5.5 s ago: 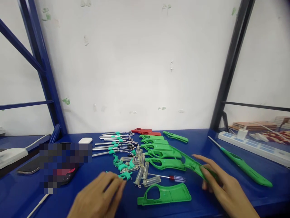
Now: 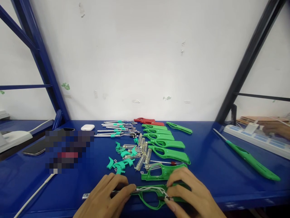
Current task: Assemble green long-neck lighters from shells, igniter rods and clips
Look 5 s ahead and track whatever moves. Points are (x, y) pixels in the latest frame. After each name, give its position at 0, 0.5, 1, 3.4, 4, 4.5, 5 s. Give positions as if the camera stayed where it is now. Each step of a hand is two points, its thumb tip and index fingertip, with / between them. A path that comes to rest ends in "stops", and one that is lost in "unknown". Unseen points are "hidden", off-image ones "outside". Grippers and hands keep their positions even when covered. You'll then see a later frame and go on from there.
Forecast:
green lighter shell half: (164, 196) (163, 197) (164, 197) (171, 197) (171, 195) (171, 195) (170, 192)
metal igniter rod with teal collar and wires: (125, 193) (124, 193) (126, 193) (125, 190) (126, 186) (126, 185) (127, 182)
teal plastic trigger clip: hidden hidden hidden (156, 194) (156, 189) stops
right hand: (166, 197)/(169, 202) (168, 196)/(168, 199) (167, 195)/(168, 198) (167, 196)/(168, 202) (169, 191)/(169, 195) (170, 188)/(168, 191) (171, 189)/(166, 191)

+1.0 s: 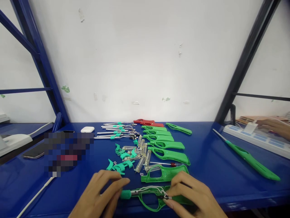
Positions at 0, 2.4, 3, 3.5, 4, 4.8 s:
green lighter shell half: (164, 199) (170, 198) (170, 196) stops
metal igniter rod with teal collar and wires: (126, 194) (124, 192) (125, 188) (126, 187) (127, 184) (125, 184)
teal plastic trigger clip: hidden (156, 195) (155, 190) (157, 188) (157, 189) (155, 190)
left hand: (116, 190)/(127, 179) (142, 191)/(148, 196) (143, 189)/(149, 190) (145, 186)/(152, 188) (146, 188)/(152, 190) (143, 189)/(153, 186)
right hand: (166, 196)/(168, 199) (166, 198)/(167, 204) (169, 192)/(169, 197) (169, 190)/(167, 192) (170, 190)/(165, 192) (167, 192)/(166, 195)

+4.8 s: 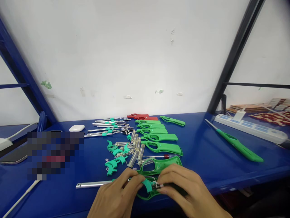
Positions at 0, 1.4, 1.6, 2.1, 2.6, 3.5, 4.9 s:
left hand: (134, 185)/(145, 180) (135, 184)/(144, 184) (136, 185)/(144, 184) (137, 185)/(145, 184) (138, 184)/(146, 182) (132, 176)/(139, 181) (145, 185)/(152, 181)
right hand: (158, 186)/(158, 188) (160, 183)/(158, 189) (159, 186)/(159, 191) (159, 185)/(158, 190) (154, 191)/(156, 177) (151, 190)/(151, 184) (158, 186)/(156, 184)

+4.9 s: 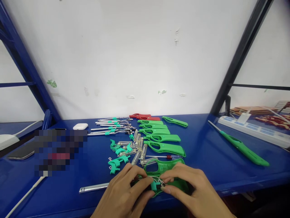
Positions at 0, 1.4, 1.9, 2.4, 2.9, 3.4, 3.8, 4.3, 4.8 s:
green lighter shell half: (167, 185) (167, 185) (166, 184) (166, 183) (165, 183) (166, 183) (164, 182) (158, 185) (158, 185)
right hand: (161, 185)/(159, 184) (159, 184)/(155, 180) (158, 184)/(160, 190) (158, 182)/(162, 188) (159, 182)/(160, 185) (159, 181)/(160, 186) (159, 175)/(155, 179) (159, 178)/(161, 184) (159, 176)/(161, 182)

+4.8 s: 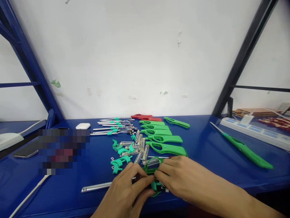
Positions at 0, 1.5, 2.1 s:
right hand: (161, 177)/(163, 183) (163, 184)/(163, 187) (163, 184)/(165, 187)

